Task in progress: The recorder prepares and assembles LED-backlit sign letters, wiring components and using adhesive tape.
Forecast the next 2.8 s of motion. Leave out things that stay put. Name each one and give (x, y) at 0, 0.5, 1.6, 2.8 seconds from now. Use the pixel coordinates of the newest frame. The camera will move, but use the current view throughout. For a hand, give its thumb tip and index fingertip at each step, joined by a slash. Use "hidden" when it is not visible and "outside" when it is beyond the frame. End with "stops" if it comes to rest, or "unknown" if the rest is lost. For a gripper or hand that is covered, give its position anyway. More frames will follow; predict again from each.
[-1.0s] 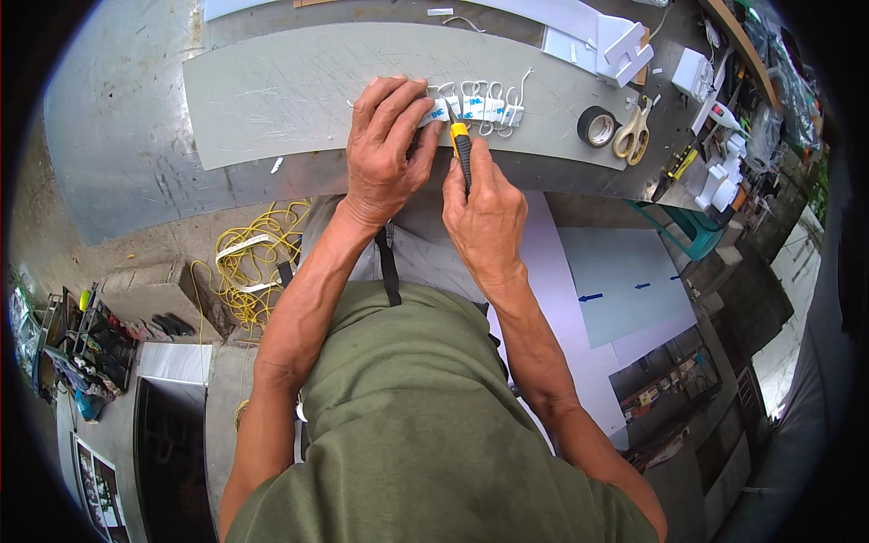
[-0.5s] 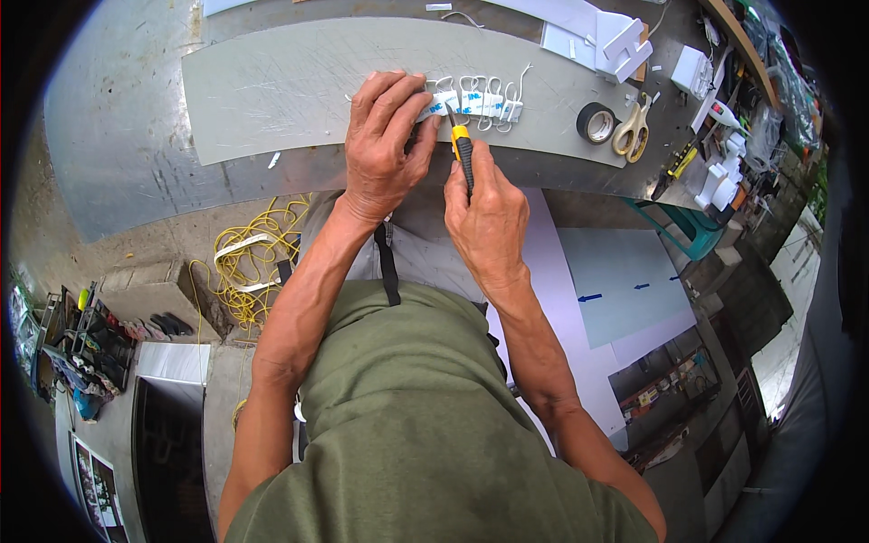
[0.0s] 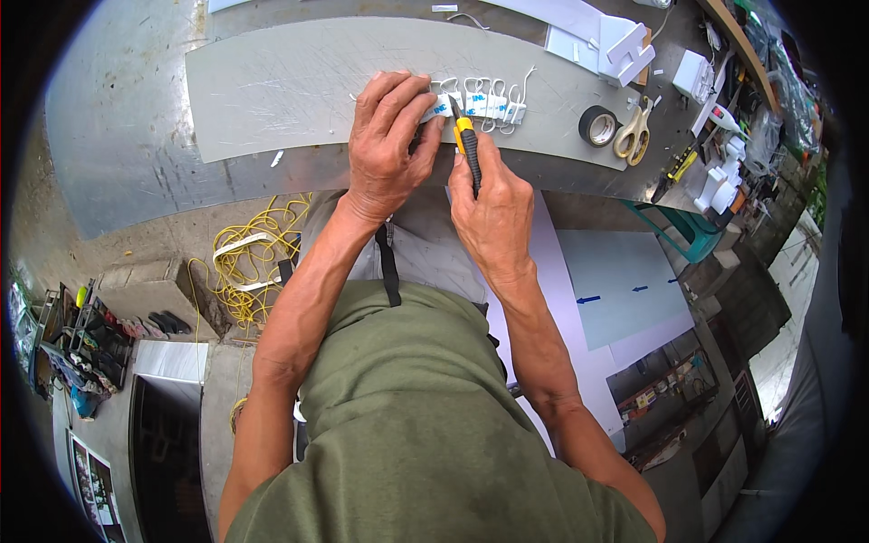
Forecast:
right hand: (457, 161)/(476, 140) (454, 162)/(474, 150) (462, 178)/(479, 161) (455, 166)/(469, 143)

